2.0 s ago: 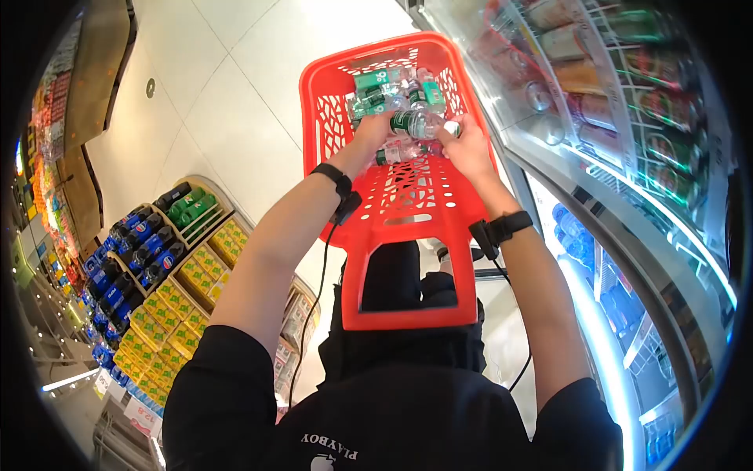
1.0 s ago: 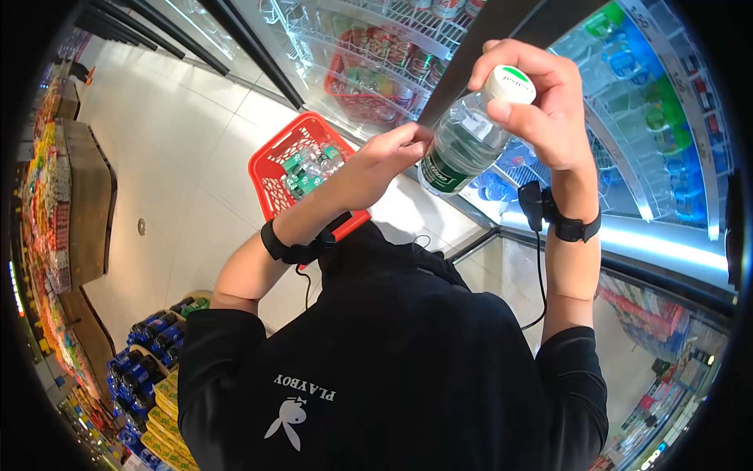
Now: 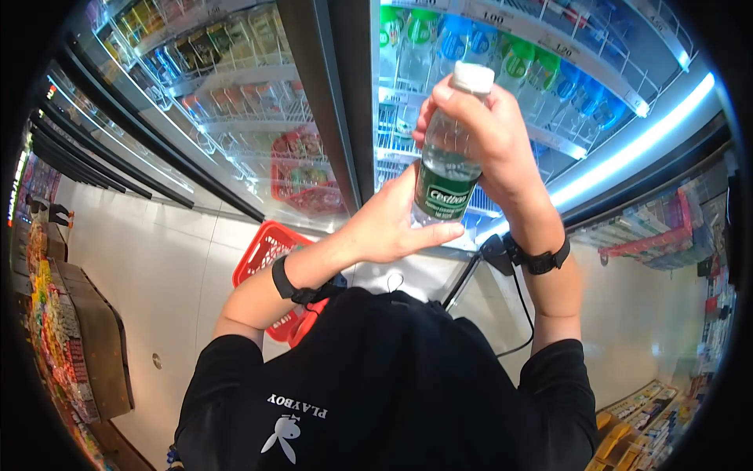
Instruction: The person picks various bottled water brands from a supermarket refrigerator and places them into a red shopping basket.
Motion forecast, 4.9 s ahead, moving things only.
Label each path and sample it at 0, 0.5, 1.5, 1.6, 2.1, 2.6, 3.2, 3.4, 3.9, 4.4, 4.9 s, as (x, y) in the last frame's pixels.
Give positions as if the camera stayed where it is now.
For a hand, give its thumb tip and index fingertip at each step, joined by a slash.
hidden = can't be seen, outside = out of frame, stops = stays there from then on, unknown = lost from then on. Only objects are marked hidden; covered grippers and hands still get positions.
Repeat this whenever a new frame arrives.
small C'estbon water bottle with dark green label: (452, 159) outside hidden hidden hidden hidden hidden outside hidden hidden hidden
left hand: (453, 246)/(450, 185) (510, 37)/outside unknown
right hand: (433, 113)/(427, 121) outside unknown

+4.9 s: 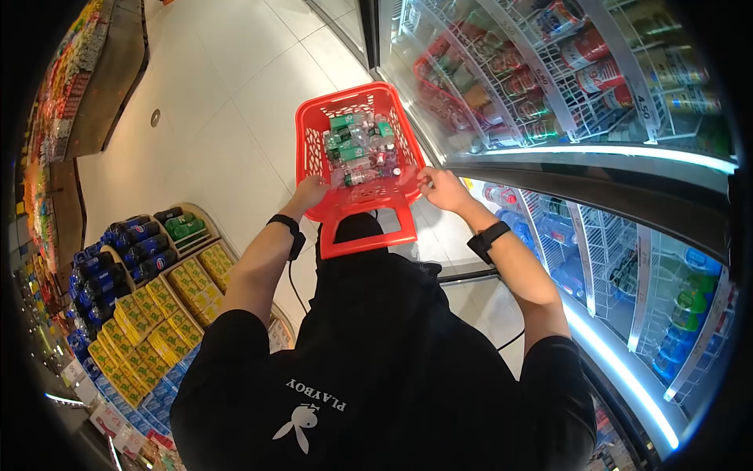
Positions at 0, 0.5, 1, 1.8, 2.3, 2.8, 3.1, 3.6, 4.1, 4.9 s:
small C'estbon water bottle with dark green label: (372, 130) (372, 130) (372, 130) (372, 130) (366, 141) (369, 123) (386, 128) (546, 312) (613, 399) hidden
left hand: (329, 182)/(323, 179) (338, 166)/(335, 168) (357, 136)/(356, 134) (370, 129)/(367, 133) (371, 138)/(368, 145) (375, 133)/(365, 121) (388, 163)/(387, 146) (469, 344)/(518, 334) (566, 412)/(581, 394) unknown
right hand: (420, 182)/(420, 176) (376, 145)/(376, 148) (374, 138)/(378, 140) (372, 132)/(375, 140) (382, 144)/(381, 151) (372, 107)/(369, 112) (390, 97)/(386, 102) (623, 283)/(596, 277) (648, 406)/(650, 389) unknown

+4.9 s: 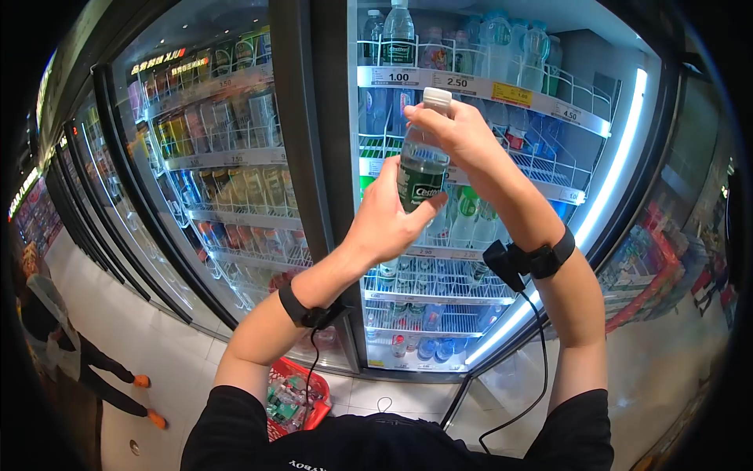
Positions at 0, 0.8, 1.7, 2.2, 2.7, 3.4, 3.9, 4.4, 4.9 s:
small C'estbon water bottle with dark green label: (425, 159) outside outside (374, 3) (365, 19) (365, 29) hidden hidden hidden
left hand: (441, 195)/(420, 166) (416, 22)/(393, 12) (409, 8)/(379, 4) (390, 19)/outside (388, 29)/(360, 19) (415, 37)/(375, 17) (340, 331)/(336, 328) (275, 404)/(272, 409) (268, 416)/(268, 425)
right hand: (408, 106)/(410, 109) outside outside (364, 16)/outside (364, 29)/(379, 3) (402, 1)/outside (343, 319)/(331, 313) (308, 368)/(307, 365) (290, 382)/(294, 383)

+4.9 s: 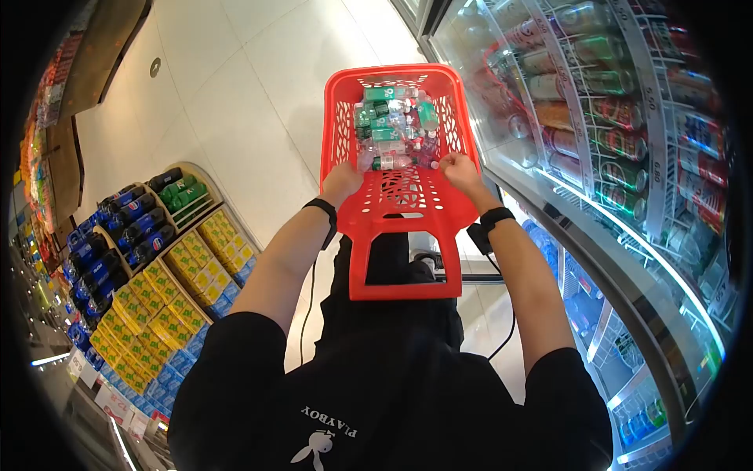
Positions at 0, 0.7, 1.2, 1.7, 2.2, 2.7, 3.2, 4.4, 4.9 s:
small C'estbon water bottle with dark green label: (387, 107) (387, 107) (386, 108) (391, 111) (404, 132) (504, 236) (581, 415) hidden hidden
left hand: (364, 166)/(351, 168) (377, 118)/(367, 115) (381, 110)/(369, 112) (376, 112)/(369, 116) (376, 120)/(380, 132) (460, 194)/(464, 199) (552, 397)/(539, 394) unknown
right hand: (441, 160)/(442, 162) (410, 109)/(412, 110) (406, 100)/(409, 100) (413, 99)/(413, 103) (423, 130)/(431, 131) (530, 259)/(539, 239) (624, 416)/(623, 397) unknown

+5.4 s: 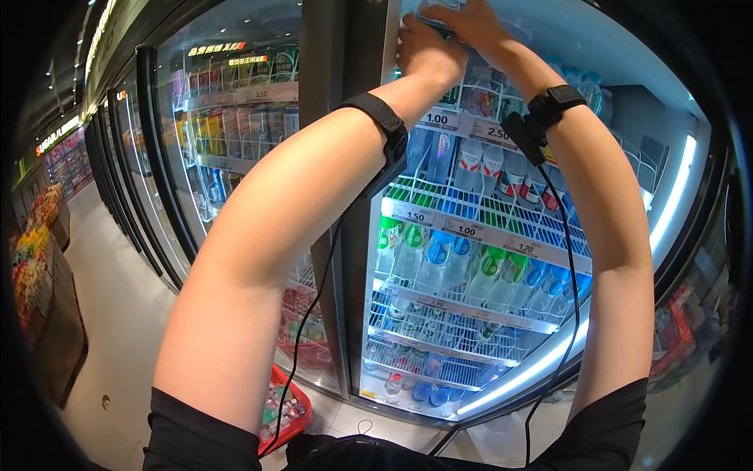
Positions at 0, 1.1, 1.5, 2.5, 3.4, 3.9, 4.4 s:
small C'estbon water bottle with dark green label: (439, 20) (416, 29) (415, 29) hidden (423, 39) hidden hidden
left hand: (453, 39)/(409, 15) (444, 34)/(404, 26) (436, 36)/(403, 29) (432, 36)/(413, 30) (428, 51)/(428, 42) (445, 59)/(390, 54) (359, 355)/(362, 341)
right hand: (425, 12)/outside (406, 33)/(425, 18) (403, 39)/(420, 23) (401, 55)/(414, 37) (410, 53)/(419, 33) (423, 48)/(430, 29) (421, 177)/(429, 165)

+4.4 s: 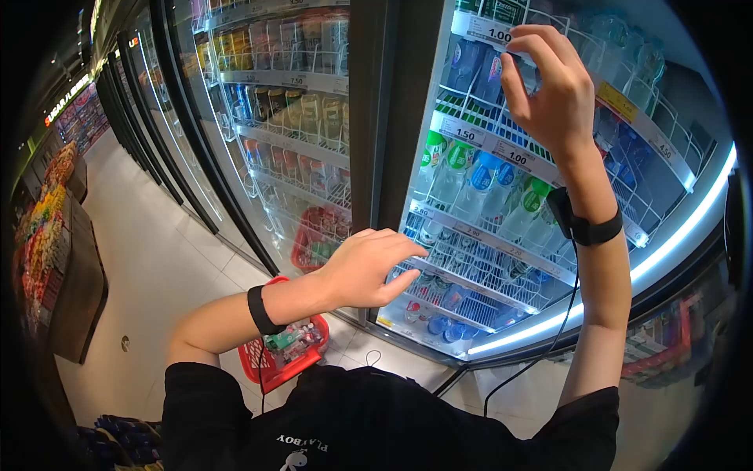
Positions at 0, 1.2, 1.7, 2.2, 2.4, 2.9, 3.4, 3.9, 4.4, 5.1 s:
small C'estbon water bottle with dark green label: hidden (269, 332) (269, 332) (269, 332) (275, 339) (268, 327) (266, 308) (263, 279) (319, 277) (474, 179)
left hand: (404, 273)/(409, 256) (269, 339)/(271, 344) (273, 340)/(273, 348) (276, 341)/(278, 346) (294, 354)/(290, 357) (280, 334)/(272, 341) (277, 319)/(276, 322) (281, 311)/(280, 307) (304, 327)/(349, 326) (484, 233)/(470, 188)
right hand: (510, 73)/(522, 61) (301, 316)/(306, 319) (286, 317)/(289, 321) (264, 323)/(270, 322) (262, 327)/(268, 327) (261, 320)/(266, 318) (260, 297)/(262, 301) (260, 256)/(262, 260) (321, 237)/(323, 248) (468, 140)/(471, 136)

